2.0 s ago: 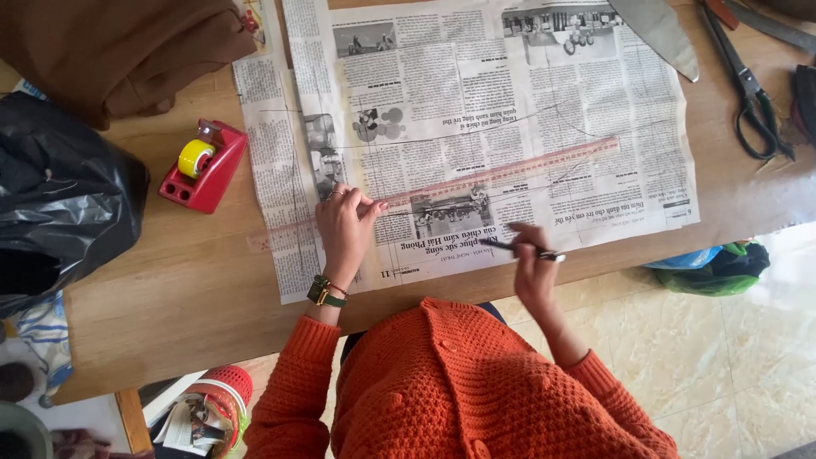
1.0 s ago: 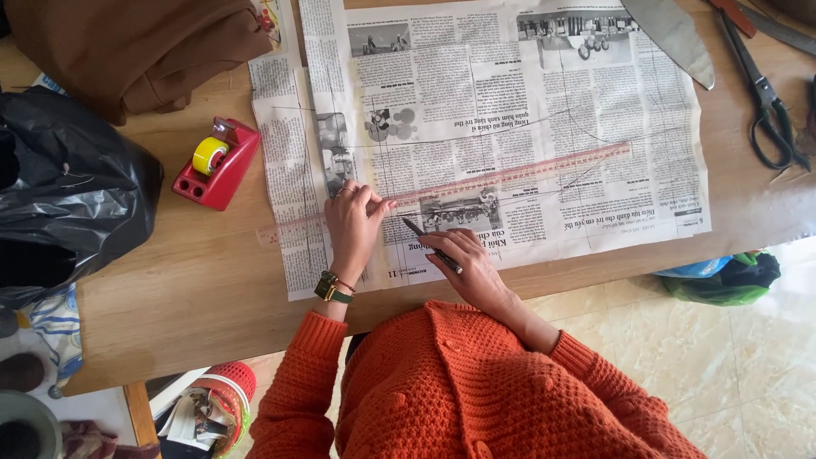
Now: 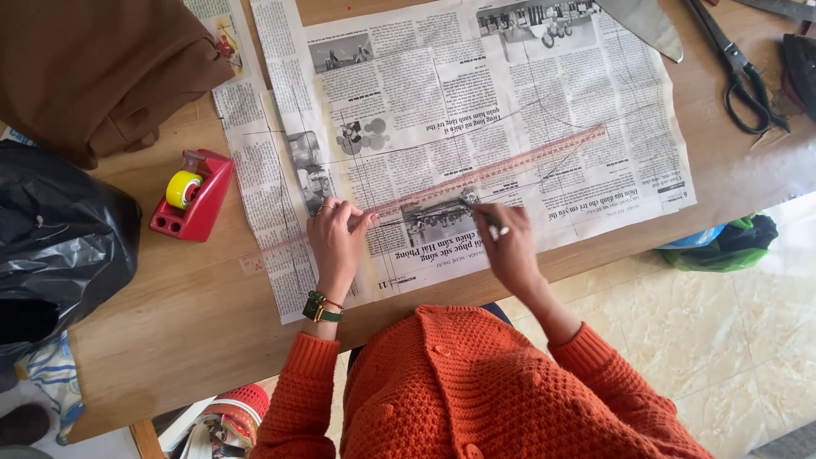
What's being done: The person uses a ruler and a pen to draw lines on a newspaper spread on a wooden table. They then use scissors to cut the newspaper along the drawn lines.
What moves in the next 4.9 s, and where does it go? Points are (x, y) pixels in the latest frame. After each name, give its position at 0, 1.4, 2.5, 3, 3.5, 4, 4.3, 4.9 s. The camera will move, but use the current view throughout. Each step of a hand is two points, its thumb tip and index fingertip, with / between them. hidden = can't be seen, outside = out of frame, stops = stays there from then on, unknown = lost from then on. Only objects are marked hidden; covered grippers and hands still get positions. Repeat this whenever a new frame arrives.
clear ruler with red markings: (425, 198) (465, 205) (466, 203) (465, 203) (467, 201) (465, 202) (466, 201) (479, 226)
black pen: (483, 218) (593, 198) (595, 198) (596, 198) (592, 189) (502, 177) (554, 162) (608, 223)
left hand: (375, 217)/(358, 218) (432, 224)/(418, 209) (434, 222)/(422, 210) (434, 221)/(423, 208) (443, 217)/(435, 203) (481, 234)/(474, 209) (485, 233)/(475, 206) (459, 221)/(450, 213)
right hand: (478, 217)/(473, 213) (543, 206)/(561, 180) (550, 197)/(569, 175) (550, 197)/(569, 175) (600, 183)/(595, 166) (492, 175)/(495, 179) (533, 167)/(543, 171) (573, 217)/(576, 198)

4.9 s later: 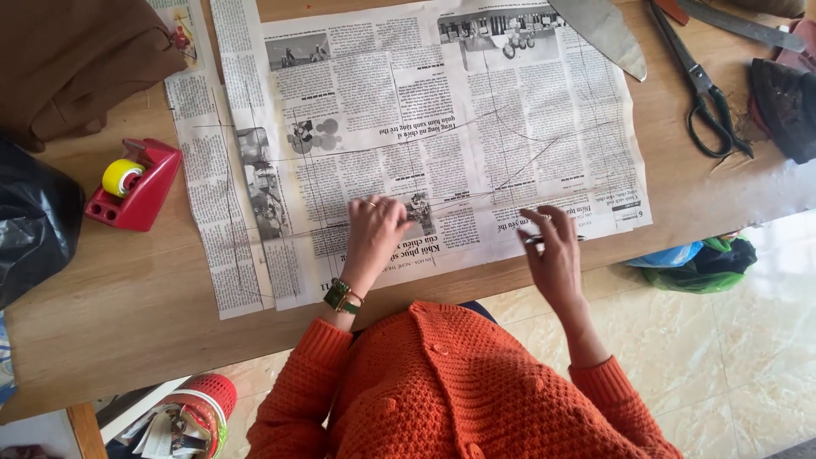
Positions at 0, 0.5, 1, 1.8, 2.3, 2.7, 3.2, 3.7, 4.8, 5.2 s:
clear ruler with red markings: (427, 233) (413, 276) (416, 253) (380, 190) (77, 316) (236, 297) (314, 365) (315, 380) (307, 374) (309, 370)
black pen: (552, 238) (487, 263) (485, 244) (481, 186) (372, 288) (401, 290) (409, 284) (407, 285) (379, 204) (282, 139)
left hand: (410, 227)/(399, 218) (403, 285)/(395, 276) (316, 275)/(306, 263) (219, 214)/(182, 217) (186, 319)/(207, 304) (246, 374)/(247, 379) (310, 346)/(315, 359) (306, 343)/(304, 361) stops
right hand: (520, 231)/(523, 212) (450, 282)/(444, 257) (451, 258)/(444, 240) (441, 201)/(439, 178) (339, 303)/(323, 267) (375, 301)/(358, 287) (384, 297)/(368, 288) (383, 296)/(368, 288) (376, 184)/(357, 186) (275, 142)/(273, 141)

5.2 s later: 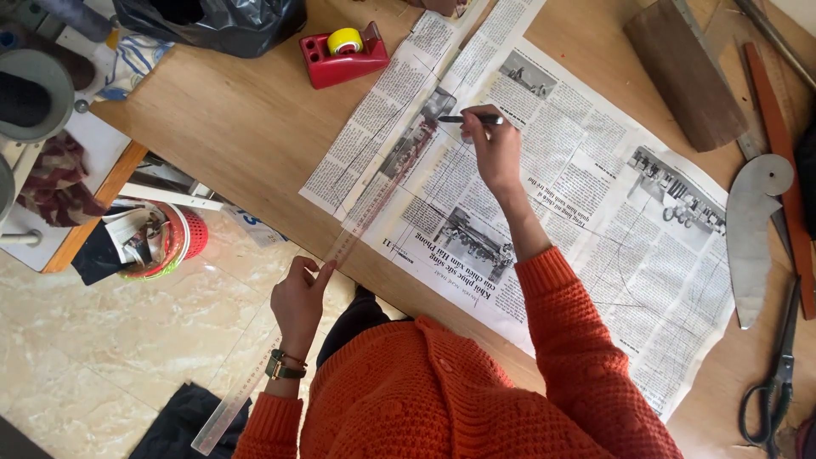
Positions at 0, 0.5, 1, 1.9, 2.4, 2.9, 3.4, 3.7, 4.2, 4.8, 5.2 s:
clear ruler with red markings: (316, 287) (322, 284) (206, 125) (461, 207) (545, 256) (506, 199) (433, 136) (439, 139) (440, 129) (446, 124) (451, 128)
black pen: (471, 119) (467, 116) (434, 274) (566, 301) (614, 347) (580, 259) (590, 218) (576, 204) (573, 200) (553, 193) (529, 176)
left hand: (334, 264)/(317, 276) (334, 264)/(317, 275) (170, 112)/(209, 119) (355, 52)/(349, 28) (394, 108)/(390, 98) (386, 126)/(393, 110) (357, 88)/(352, 80) (365, 88)/(358, 77) (366, 75)/(360, 65) (373, 63)/(369, 54) (375, 66)/(371, 57)
right hand: (465, 116)/(463, 114) (458, 108)/(459, 119) (397, 260)/(411, 227) (526, 276)/(542, 263) (599, 309)/(603, 312) (551, 235)/(565, 233) (602, 209)/(589, 206) (575, 198)/(572, 203) (574, 192)/(571, 202) (554, 184)/(551, 192) (531, 169)/(527, 177)

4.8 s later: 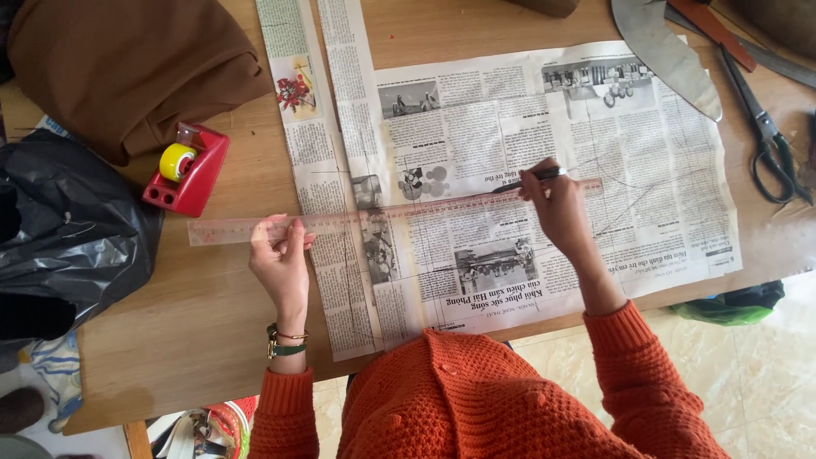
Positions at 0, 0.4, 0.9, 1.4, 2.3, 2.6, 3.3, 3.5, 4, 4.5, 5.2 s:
clear ruler with red markings: (396, 210) (401, 208) (405, 208) (404, 209) (446, 327) (472, 334) (512, 322) (528, 303) (590, 298) (608, 293) (677, 267)
black pen: (525, 182) (495, 186) (411, 193) (376, 197) (562, 329) (554, 334) (596, 344) (697, 351) hidden hidden (703, 337)
left hand: (295, 221)/(283, 217) (296, 219)/(285, 213) (298, 218)/(288, 215) (298, 218)/(290, 215) (323, 320)/(314, 314) (354, 325)/(348, 320) (489, 315)/(485, 311) (523, 306)/(520, 301) (568, 291)/(568, 291) (589, 290)/(589, 288) (629, 295)/(618, 263)
right hand: (520, 175)/(522, 182) (491, 180)/(494, 187) (402, 193)/(406, 192) (362, 201)/(368, 198) (512, 343)/(518, 313) (508, 348)/(513, 326) (552, 355)/(559, 332) (657, 352)/(673, 320) unknown

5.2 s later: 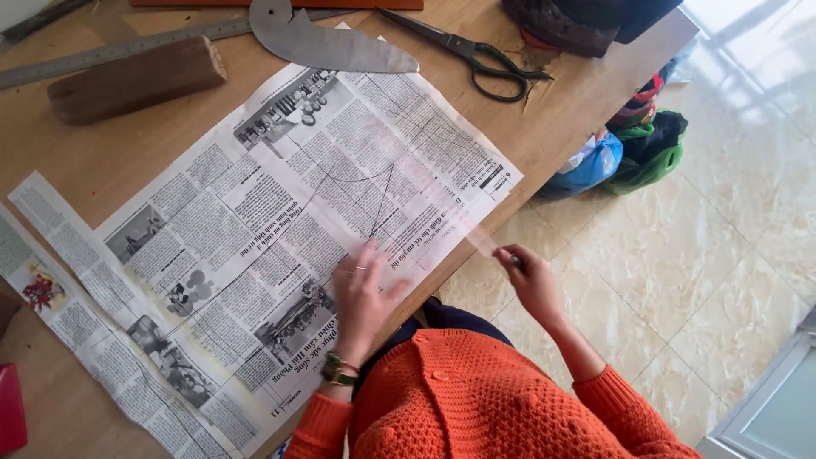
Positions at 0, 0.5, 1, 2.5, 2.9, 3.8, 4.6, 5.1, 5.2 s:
clear ruler with red markings: (459, 214) (463, 214) (445, 197) (592, 240) (589, 237) stops
black pen: (514, 260) (508, 250) (490, 226) (611, 249) (604, 240) (594, 228) stops
newspaper sheet with drawn pattern and taped strips: (251, 241) (267, 238) (268, 242) (262, 233) stops
left hand: (407, 277)/(383, 254) (190, 341)/(134, 371) (166, 338)/(169, 352) (508, 171)/(495, 140) stops
right hand: (495, 255)/(492, 254) (495, 244)/(488, 246) (476, 219)/(475, 224) (592, 241)/(590, 247) (586, 233)/(584, 235) (577, 224)/(574, 221) stops

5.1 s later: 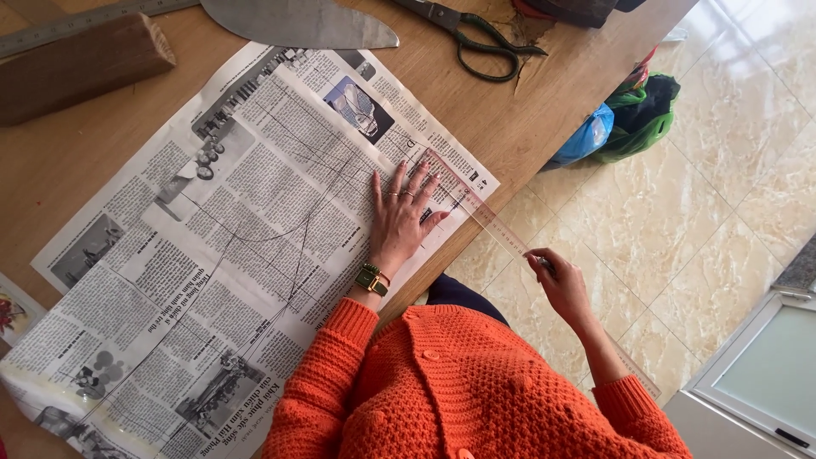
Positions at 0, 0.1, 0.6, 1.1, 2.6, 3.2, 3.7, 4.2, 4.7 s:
clear ruler with red markings: (539, 272) (539, 271) (538, 271) (538, 272) (517, 298) stops
black pen: (544, 264) (544, 263) (543, 262) (541, 260) (514, 287) (516, 279) (503, 216) (471, 177) (443, 185)
right hand: (529, 261)/(526, 255) (529, 261)/(526, 255) (528, 260)/(525, 253) (526, 259)/(522, 252) (496, 281)/(490, 272) (498, 272)/(492, 265) (511, 206)/(493, 189) (454, 176)/(461, 172) (422, 190)/(424, 181)

